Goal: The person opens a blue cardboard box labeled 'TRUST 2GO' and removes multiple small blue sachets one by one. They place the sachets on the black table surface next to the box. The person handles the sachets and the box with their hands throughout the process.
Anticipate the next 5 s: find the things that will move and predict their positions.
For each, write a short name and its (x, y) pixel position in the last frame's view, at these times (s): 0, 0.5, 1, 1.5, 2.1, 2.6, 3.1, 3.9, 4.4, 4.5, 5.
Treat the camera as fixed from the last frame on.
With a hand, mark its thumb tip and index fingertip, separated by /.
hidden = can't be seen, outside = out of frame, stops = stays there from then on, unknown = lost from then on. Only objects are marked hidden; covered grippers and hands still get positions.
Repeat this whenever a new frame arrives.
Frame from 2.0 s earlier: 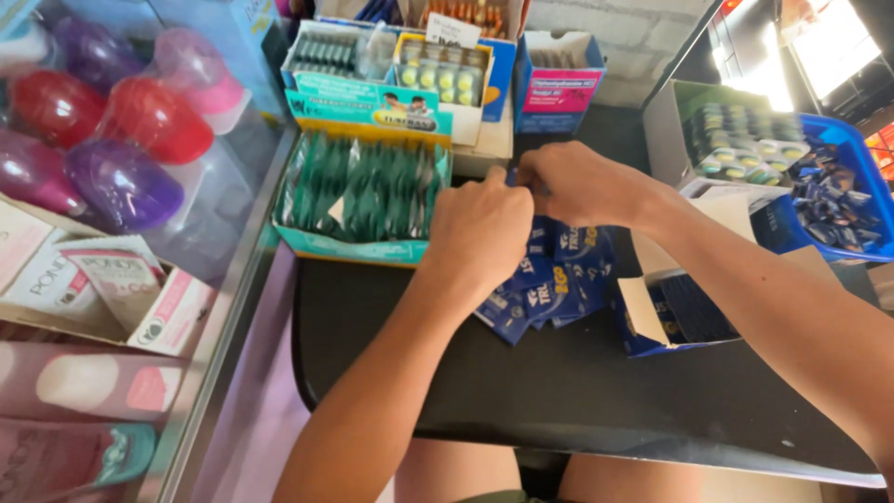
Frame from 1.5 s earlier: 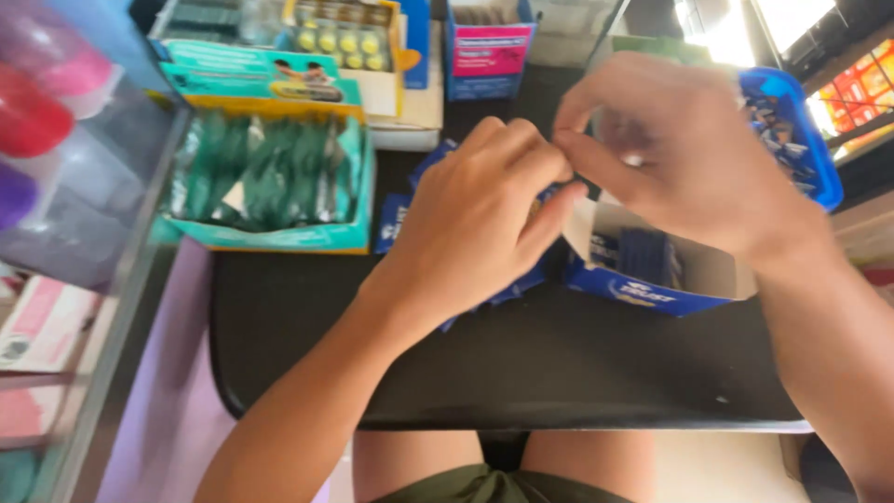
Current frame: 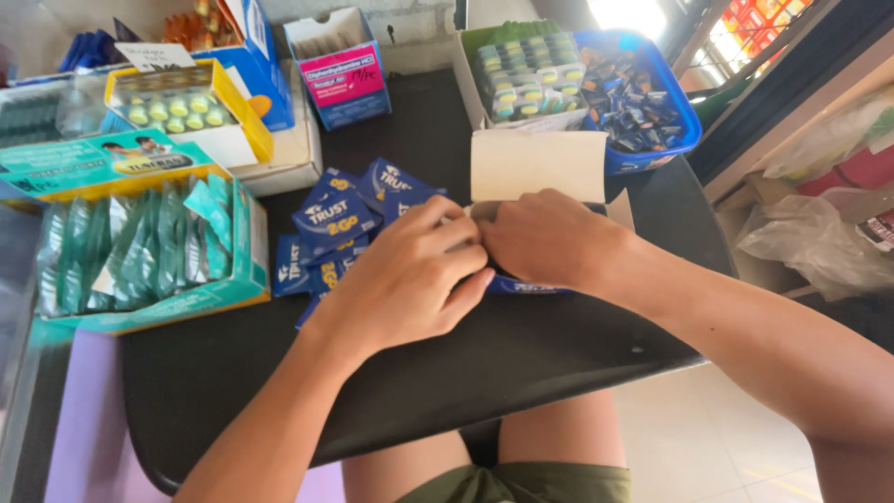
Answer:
blue TRUST 2GO sachet: hidden hidden (512, 227) (509, 252) (495, 211) (379, 157) (395, 175) (371, 209) stops
left hand: (489, 276)/(471, 275) (487, 274)/(470, 269) (489, 259)/(484, 245) (496, 254)/(490, 202) (452, 198)/(453, 181) (331, 153)/(324, 159) (347, 198)/(347, 199) (496, 291)/(489, 274) (492, 290)/(487, 289) (495, 292)/(489, 284) (522, 293)/(516, 288)
right hand: (500, 244)/(509, 242) (499, 254)/(499, 226) (524, 253)/(496, 216) (521, 254)/(503, 228) (514, 208)/(507, 180) (381, 162)/(383, 141) (403, 203)/(412, 191) (525, 248)/(513, 246) (511, 284)/(554, 269) (523, 294)/(549, 278) (549, 284)/(544, 281)

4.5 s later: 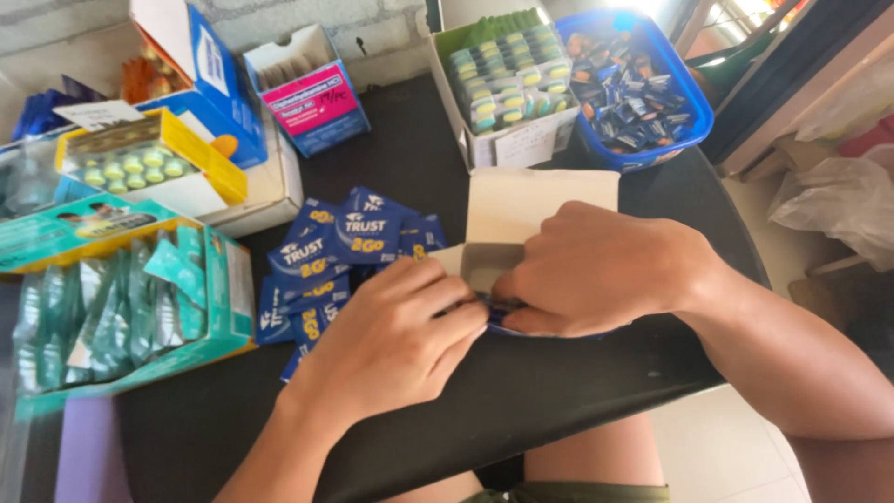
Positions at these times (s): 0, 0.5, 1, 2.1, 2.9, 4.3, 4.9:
blue TRUST 2GO sachet: hidden (527, 309) (512, 286) (392, 234) (371, 217) stops
blue TRUST 2GO sachet: hidden hidden hidden hidden hidden (491, 251) (419, 240)
left hand: (480, 333)/(472, 325) (510, 330)/(502, 326) (512, 306)/(498, 293) (344, 292)/(354, 263) (476, 319)/(456, 302) (457, 265)/(443, 248) (393, 237)/(389, 226)
right hand: (513, 328)/(542, 303) (539, 318)/(535, 311) (538, 287)/(533, 279) (405, 246)/(385, 239) (493, 230)/(489, 217) (518, 249)/(496, 214) (463, 234)/(449, 203)

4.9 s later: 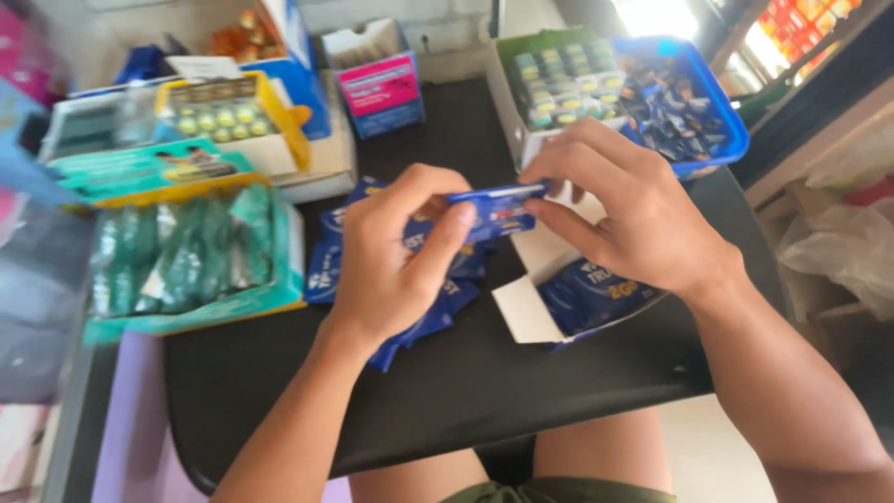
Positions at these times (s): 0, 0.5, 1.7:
blue TRUST 2GO cardboard box: (594, 293) (594, 293) (566, 269)
blue TRUST 2GO sachet: (497, 211) (428, 224) (407, 255)
left hand: (471, 208)/(468, 199) (400, 210)/(413, 201) (546, 328)/(520, 310)
right hand: (528, 216)/(525, 184) (473, 216)/(467, 198) (555, 305)/(601, 274)

